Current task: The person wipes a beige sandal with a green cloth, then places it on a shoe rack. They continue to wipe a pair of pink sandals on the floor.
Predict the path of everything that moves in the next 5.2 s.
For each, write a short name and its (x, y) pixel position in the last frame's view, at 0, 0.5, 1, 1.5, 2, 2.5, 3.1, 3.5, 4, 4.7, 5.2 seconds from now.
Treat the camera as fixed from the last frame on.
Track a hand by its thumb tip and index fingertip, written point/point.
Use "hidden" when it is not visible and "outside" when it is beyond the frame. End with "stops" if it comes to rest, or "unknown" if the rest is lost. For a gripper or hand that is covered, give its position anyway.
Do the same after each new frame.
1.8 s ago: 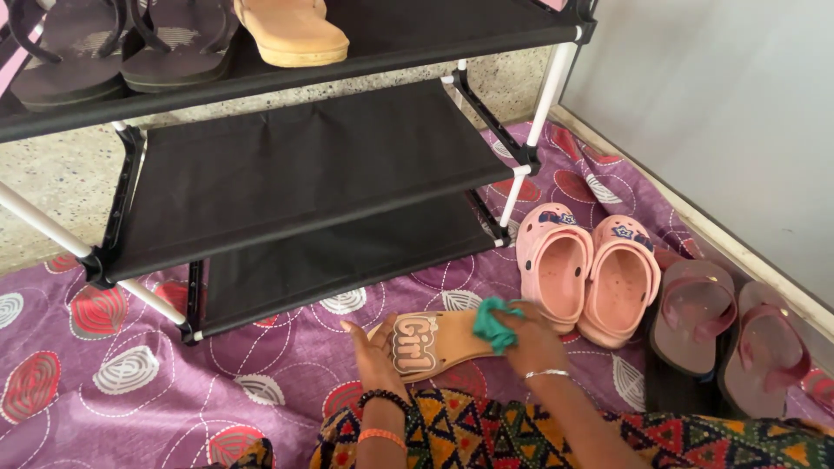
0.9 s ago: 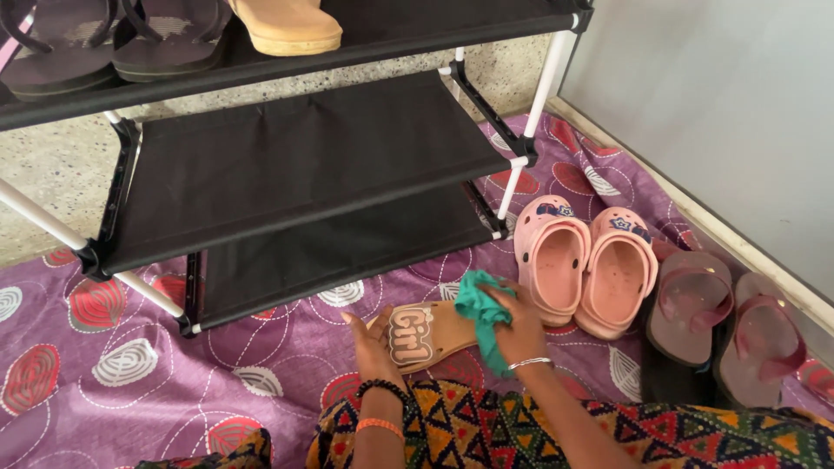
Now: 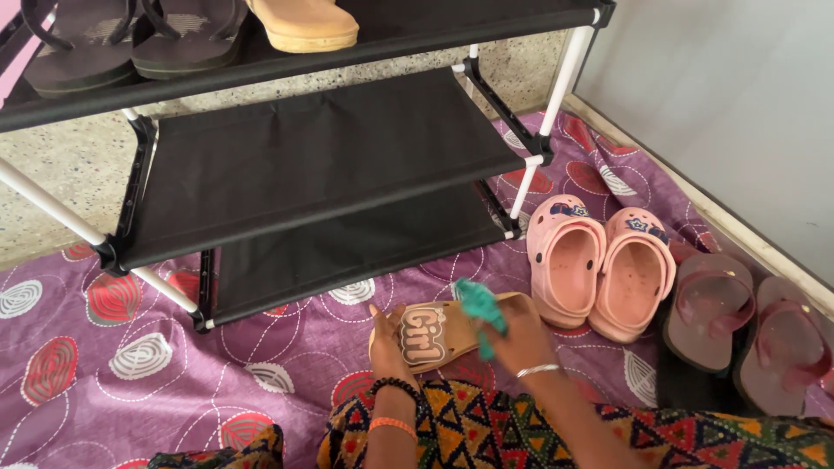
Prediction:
green cloth: (480, 310) (505, 304) (512, 302) (496, 315) (467, 328) (460, 332) (459, 333) (512, 300) (496, 307) (505, 312) (485, 311)
left hand: (371, 308)/(406, 306) (372, 309)/(405, 306) (372, 308)/(405, 305) (371, 309)/(406, 305) (372, 309)/(406, 304) (373, 311)/(407, 308) (372, 311)/(405, 306) (372, 310)/(405, 305) (369, 308)/(406, 304) (370, 309)/(405, 307) (448, 355)/(421, 307)
right hand: (481, 322)/(490, 312) (517, 315)/(511, 287) (522, 313)/(524, 285) (506, 332)/(497, 297) (495, 357)/(459, 327) (459, 373)/(446, 333) (475, 368)/(450, 333) (534, 324)/(515, 290) (519, 333)/(496, 302) (528, 334)/(503, 313) (510, 335)/(486, 302)

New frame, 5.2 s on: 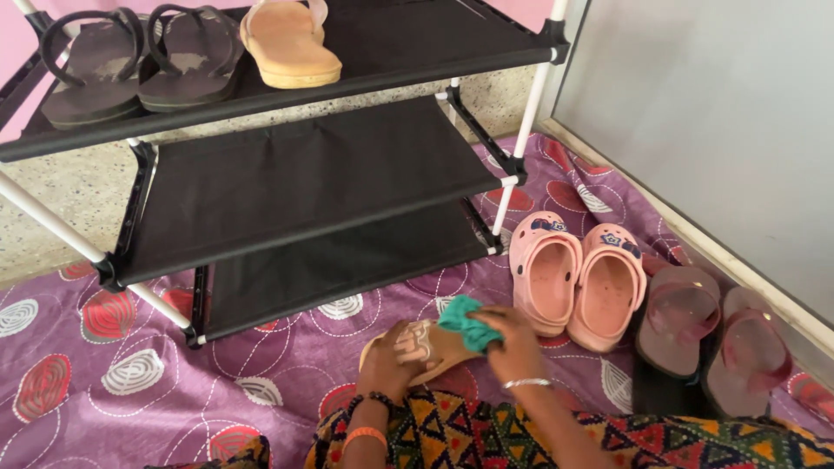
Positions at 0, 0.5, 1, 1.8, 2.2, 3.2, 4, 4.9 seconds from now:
beige sandal with 'Girl' strap: (440, 348) (447, 334) (448, 336) (451, 330) (449, 333) (455, 343) (441, 341) (437, 339)
green cloth: (467, 322) (479, 308) (450, 324) (500, 308) (477, 298) (375, 318) (425, 320) (490, 324)
left hand: (432, 365)/(406, 319) (426, 339)/(408, 329) (427, 340)/(409, 323) (436, 350)/(406, 314) (433, 352)/(394, 304) (431, 349)/(401, 340) (432, 360)/(390, 331) (435, 353)/(383, 329)
right hand: (491, 345)/(467, 313) (509, 326)/(478, 299) (463, 351)/(450, 318) (517, 322)/(508, 293) (494, 314)/(488, 281) (403, 333)/(377, 311) (454, 342)/(441, 314) (514, 349)/(495, 317)

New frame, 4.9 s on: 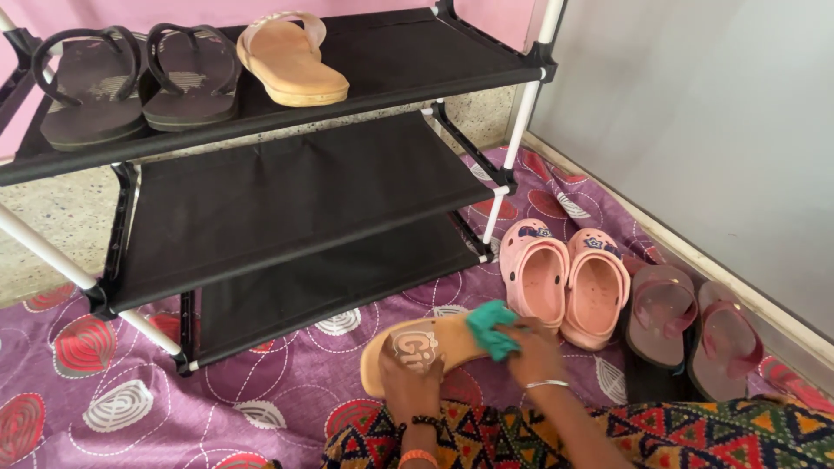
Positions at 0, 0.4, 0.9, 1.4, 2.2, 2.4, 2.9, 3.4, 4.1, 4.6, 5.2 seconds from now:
beige sandal with 'Girl' strap: (442, 345) (447, 347) (437, 328) (427, 322) (383, 350) (385, 375) (393, 353) (391, 358) (403, 353) (407, 355) (409, 358)
green cloth: (491, 328) (435, 328) (464, 368) (468, 350) (480, 331) (479, 322) (461, 382) (463, 355) (462, 381) (446, 348) (476, 322)
left hand: (440, 360)/(388, 339) (358, 352)/(388, 348) (343, 356)/(385, 335) (422, 371)/(401, 357) (422, 338)/(407, 335) (415, 342)/(408, 339) (425, 345)/(416, 323) (426, 345)/(415, 324) (387, 319)/(418, 317) (385, 318)/(428, 321) (388, 322)/(428, 324)
right hand: (515, 351)/(495, 321) (452, 347)/(428, 319) (501, 379)/(470, 363) (502, 358)/(479, 332) (509, 337)/(505, 316) (508, 340)/(497, 307) (475, 386)/(465, 376) (482, 377)/(465, 360) (483, 385)/(467, 377) (462, 387)/(442, 349) (495, 350)/(479, 314)

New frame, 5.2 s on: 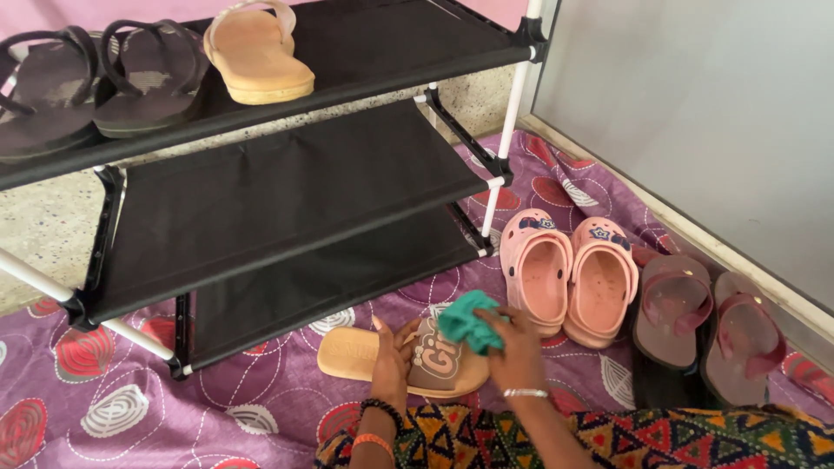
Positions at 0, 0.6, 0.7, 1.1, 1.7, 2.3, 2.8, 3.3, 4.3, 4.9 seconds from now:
green cloth: (469, 322) (450, 340) (439, 360) (442, 343) (433, 345) (431, 339) (435, 345) (437, 344) (438, 341) (431, 348)
left hand: (378, 322)/(422, 322) (372, 321)/(416, 316) (369, 321)/(416, 313) (366, 317)/(414, 311) (366, 313)/(414, 308) (363, 315)/(411, 310) (372, 312)/(414, 309) (372, 308)/(418, 306) (382, 310)/(423, 308) (363, 313)/(403, 300)
right hand: (490, 351)/(472, 313) (476, 373)/(450, 346) (474, 383)/(440, 366) (470, 375)/(439, 349) (471, 380)/(433, 346) (449, 377)/(434, 342) (455, 378)/(439, 347) (450, 376)/(443, 344) (449, 371)/(438, 342) (452, 378)/(437, 347)

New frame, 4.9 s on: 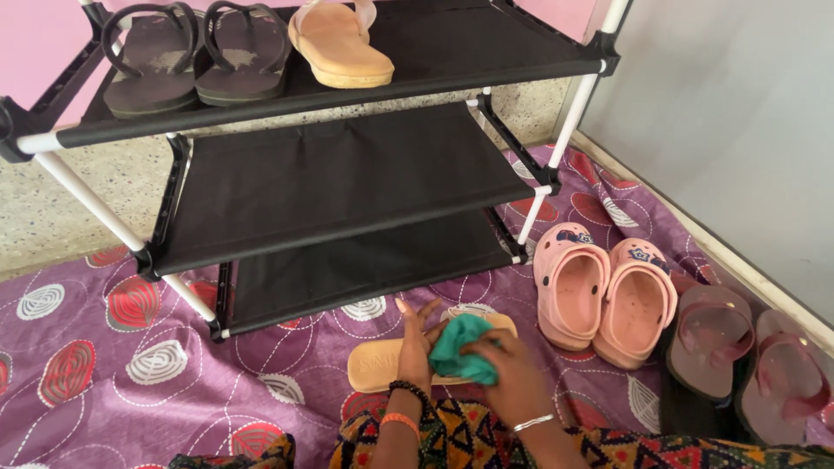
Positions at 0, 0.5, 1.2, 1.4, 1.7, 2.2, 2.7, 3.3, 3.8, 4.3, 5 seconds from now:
beige sandal with 'Girl' strap: (431, 357) (430, 361) (418, 349) (421, 350) (434, 363) (423, 357) (432, 341) (435, 334) (440, 328) stops
green cloth: (463, 348) (461, 352) (493, 332) (461, 342) (510, 323) (505, 331) (471, 355) (477, 348) (474, 358) (479, 343) (475, 362)
left hand: (400, 305)/(438, 298) (396, 306)/(440, 301) (386, 303)/(421, 296) (391, 303)/(429, 302) (437, 299)/(452, 302) (474, 340)/(446, 304) (452, 354)/(454, 312) (470, 378)/(443, 321) (467, 378)/(449, 316) stops
right hand: (481, 380)/(470, 348) (482, 385)/(470, 351) (505, 357)/(501, 322) (484, 382)/(470, 340) (520, 345)/(521, 315) (513, 348)/(518, 324) (484, 376)/(476, 345) (487, 370)/(487, 337) (485, 385)/(479, 351) (486, 376)/(486, 336) (482, 384)/(482, 351)

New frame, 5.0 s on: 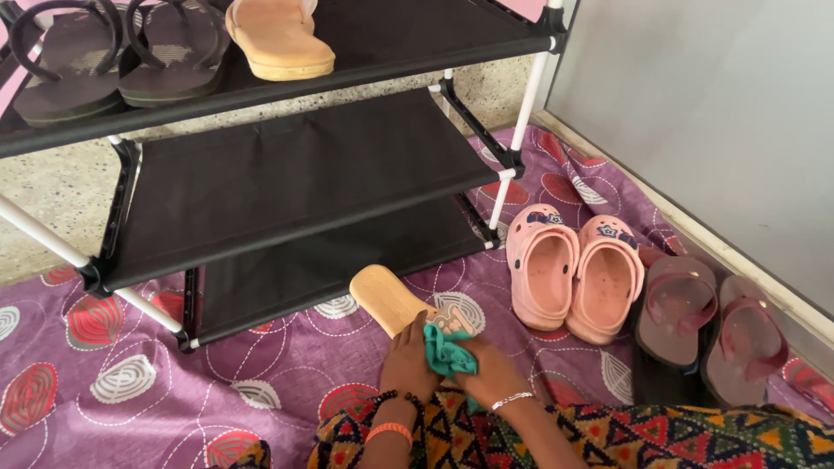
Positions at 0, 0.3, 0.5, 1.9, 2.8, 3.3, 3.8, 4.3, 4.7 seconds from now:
green cloth: (448, 353) (464, 320) (453, 339) (450, 340) (463, 330) (452, 347) (455, 352) (447, 334) (464, 333)
left hand: (443, 367)/(422, 307) (446, 372)/(422, 312) (447, 372)/(422, 312) (445, 373)/(424, 317) (449, 372)/(421, 312) (453, 382)/(421, 313) (436, 376)/(420, 314) stops
right hand: (455, 375)/(454, 341) (476, 340)/(479, 305) (462, 370)/(463, 333) (468, 373)/(452, 332) (481, 347)/(477, 315) (483, 367)/(461, 334) (474, 365)/(459, 352) (480, 357)/(450, 326) (492, 349)/(470, 320)

